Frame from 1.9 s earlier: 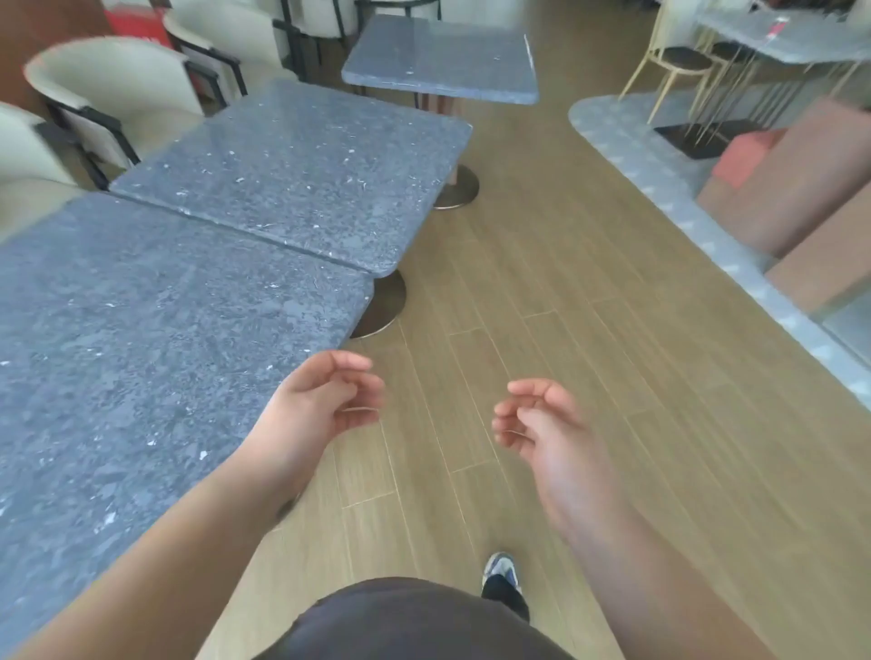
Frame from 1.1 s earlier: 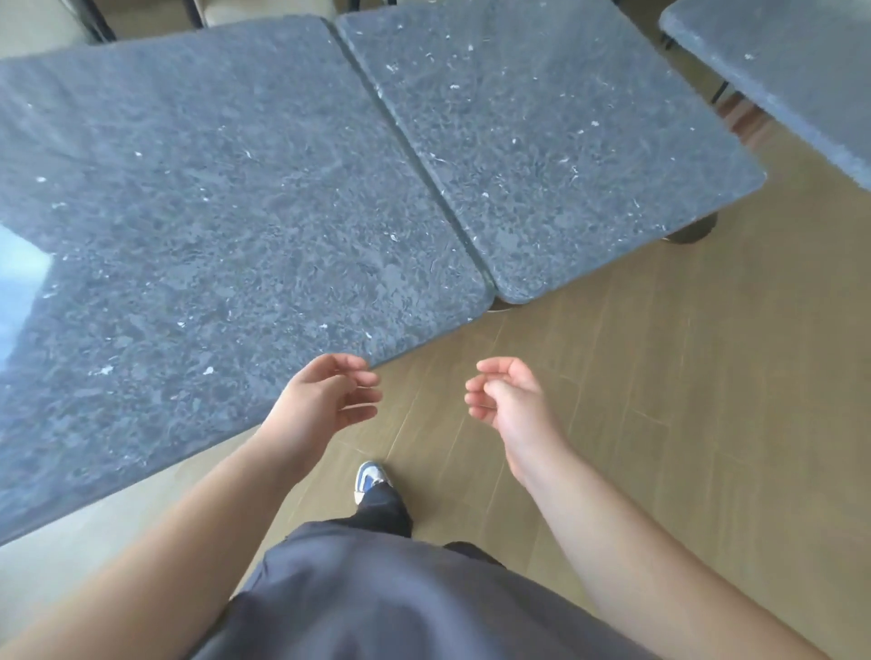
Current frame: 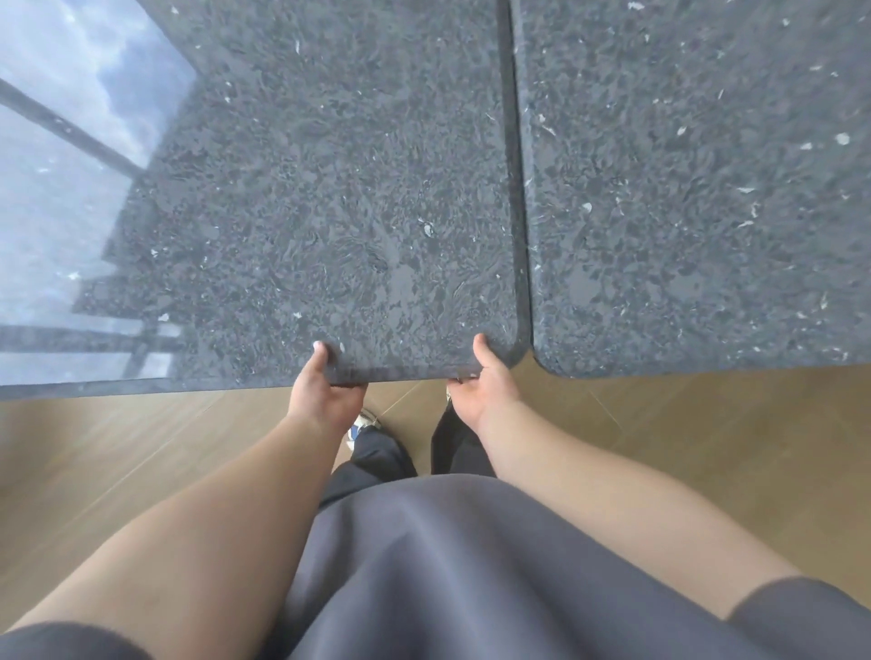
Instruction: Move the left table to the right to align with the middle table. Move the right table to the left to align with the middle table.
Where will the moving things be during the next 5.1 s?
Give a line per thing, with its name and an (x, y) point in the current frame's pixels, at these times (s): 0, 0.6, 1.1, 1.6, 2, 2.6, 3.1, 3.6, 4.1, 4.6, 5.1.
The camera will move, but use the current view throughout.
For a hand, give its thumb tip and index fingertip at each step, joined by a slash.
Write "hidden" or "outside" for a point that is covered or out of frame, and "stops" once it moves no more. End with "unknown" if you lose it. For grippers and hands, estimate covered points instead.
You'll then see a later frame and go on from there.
dark gray speckled square table: (272, 143) (250, 132) (233, 118) (231, 112) (231, 113) (232, 119) (233, 121) (233, 124) (246, 109) stops
left hand: (330, 334)/(348, 342) (314, 338)/(338, 343) (323, 339)/(345, 347) (321, 340)/(343, 348) (322, 346)/(343, 351) (320, 347)/(339, 349) (321, 347)/(336, 346) (321, 348)/(339, 349) (320, 404)/(340, 385) (362, 425)/(382, 408) (539, 382)/(576, 369)
right hand: (470, 332)/(462, 339) (469, 336)/(464, 348) (471, 335)/(464, 344) (474, 338)/(464, 348) (472, 343)/(464, 350) (473, 347)/(461, 354) (472, 346)/(466, 355) (472, 350)/(469, 352) (462, 433)/(479, 393) (666, 527)/(666, 485) (787, 435)/(795, 401)

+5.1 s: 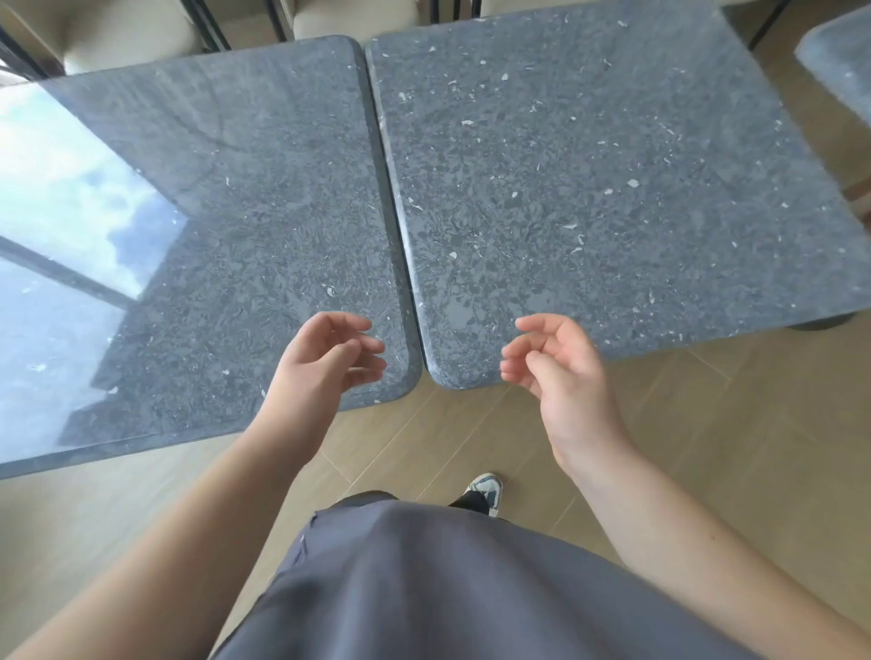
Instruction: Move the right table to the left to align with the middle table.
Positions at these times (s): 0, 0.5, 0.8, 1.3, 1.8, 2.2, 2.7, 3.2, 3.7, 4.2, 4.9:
left hand: (348, 349)/(367, 334) (361, 290)/(382, 272) (339, 267)/(358, 246) (360, 226)/(382, 206) (628, 204)/(666, 190) outside outside outside outside outside outside
right hand: (533, 363)/(516, 332) (526, 312)/(509, 282) (504, 279)/(484, 248) (524, 262)/(507, 230) (798, 275)/(804, 240) outside outside outside outside outside outside

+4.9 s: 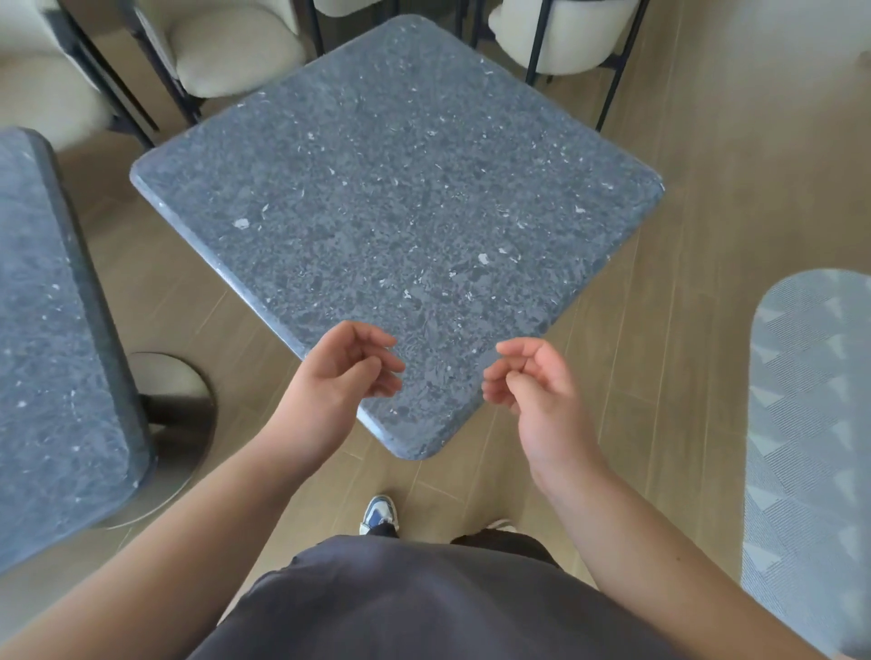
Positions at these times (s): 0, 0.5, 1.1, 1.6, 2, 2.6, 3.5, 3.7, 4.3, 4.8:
left hand: (364, 366)/(389, 349) (571, 286)/(595, 266) (695, 148)/(716, 130) (747, 34)/(768, 16) outside outside outside outside outside outside
right hand: (513, 381)/(496, 354) (708, 294)/(702, 270) (800, 150)/(796, 125) (850, 30)/(849, 4) outside outside outside outside outside outside

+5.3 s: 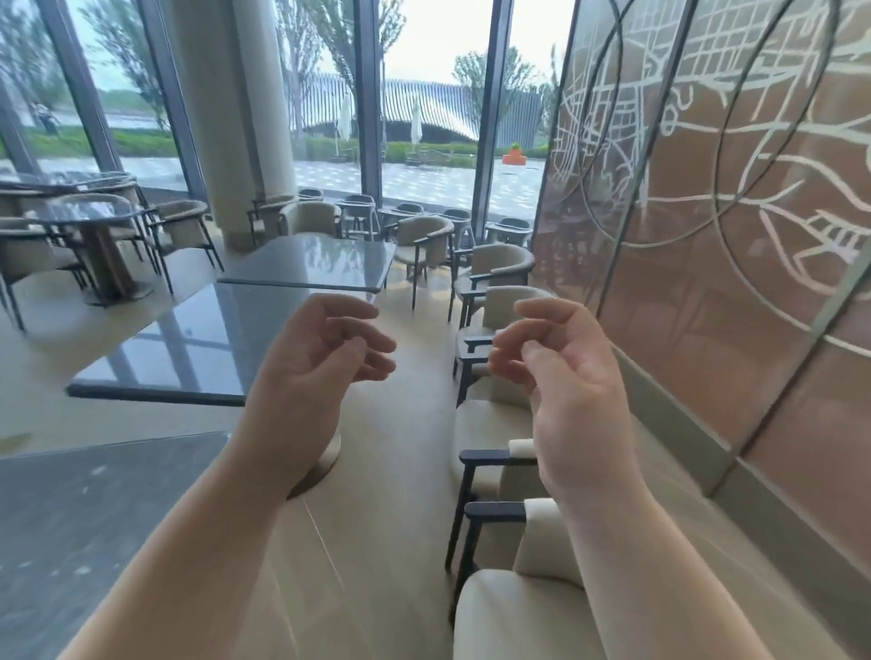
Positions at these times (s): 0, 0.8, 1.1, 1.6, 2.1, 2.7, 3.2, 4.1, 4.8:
dark gray speckled square table: (75, 524) (75, 524) (75, 524) (75, 524) (75, 524) (75, 524) (75, 524) (43, 525) (53, 512)
left hand: (359, 343)/(374, 318) (149, 318)/(162, 306) (174, 317)/(184, 304) (238, 322)/(241, 315) (192, 407)/(194, 395) (181, 449)/(182, 441) (227, 446)/(239, 459) (202, 475)/(207, 482) (203, 472)/(211, 474)
right hand: (530, 354)/(514, 317) (262, 309)/(252, 292) (270, 302)/(260, 288) (310, 306)/(299, 298) (245, 363)/(227, 360) (238, 409)/(223, 413) (228, 430)/(235, 439) (217, 447)/(217, 459) (214, 448)/(219, 462)

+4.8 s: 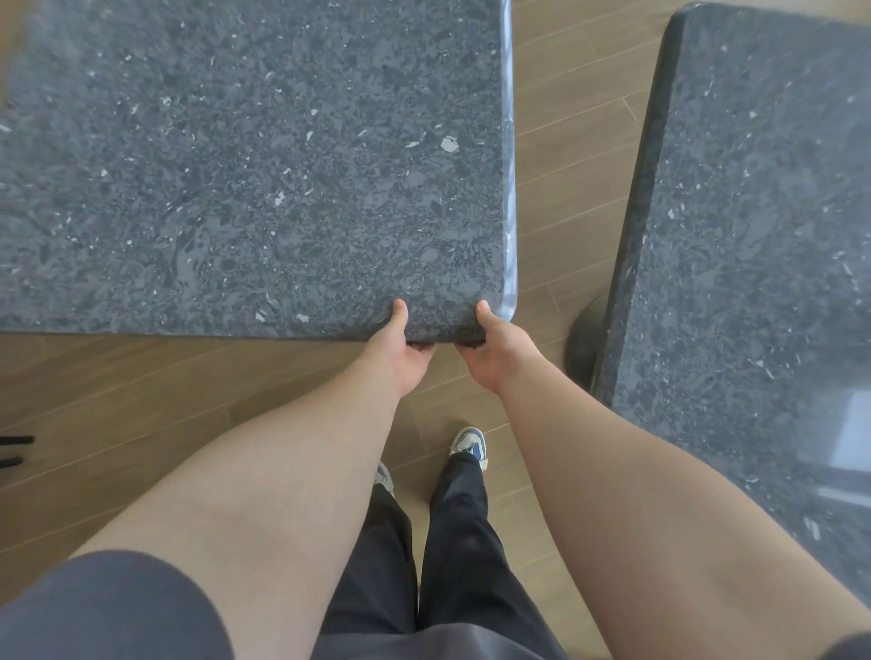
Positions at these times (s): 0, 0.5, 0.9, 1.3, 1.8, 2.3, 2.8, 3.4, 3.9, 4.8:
dark gray speckled square table: (265, 122) (267, 118) (266, 119) (266, 121) (273, 128) (283, 145) (277, 162) (284, 166) (283, 167) (300, 162)
left hand: (407, 298)/(419, 309) (403, 305)/(411, 316) (397, 316)/(407, 324) (395, 327)/(403, 336) (402, 341)/(409, 349) (432, 350)/(434, 358) (432, 353)/(434, 360) (431, 354)/(449, 357) (428, 358)/(445, 366) (457, 339)/(467, 348)
right hand: (472, 302)/(469, 312) (467, 312)/(463, 319) (459, 326)/(457, 331) (456, 338)/(455, 342) (464, 354)/(461, 357) (498, 363)/(489, 365) (504, 362)/(496, 366) (501, 355)/(484, 361) (497, 358)/(490, 360) (520, 338)/(509, 349)

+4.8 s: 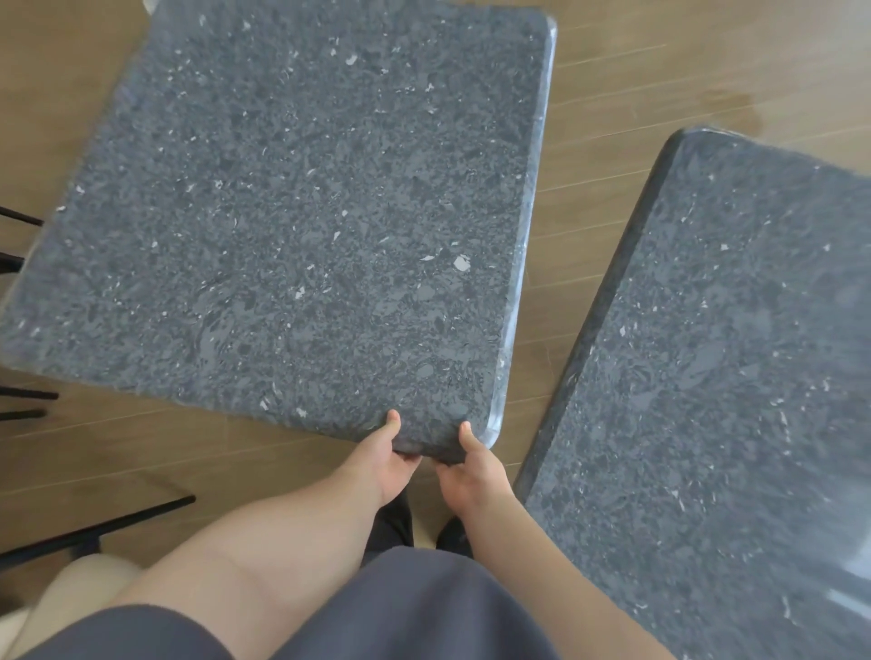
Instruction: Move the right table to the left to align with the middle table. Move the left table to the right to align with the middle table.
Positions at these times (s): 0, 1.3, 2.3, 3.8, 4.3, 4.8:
dark gray speckled square table: (313, 211) (356, 176) stops
left hand: (401, 412)/(412, 418) (33, 420)/(58, 408) outside outside outside outside
right hand: (454, 424)/(446, 429) (224, 405)/(235, 398) outside outside outside outside

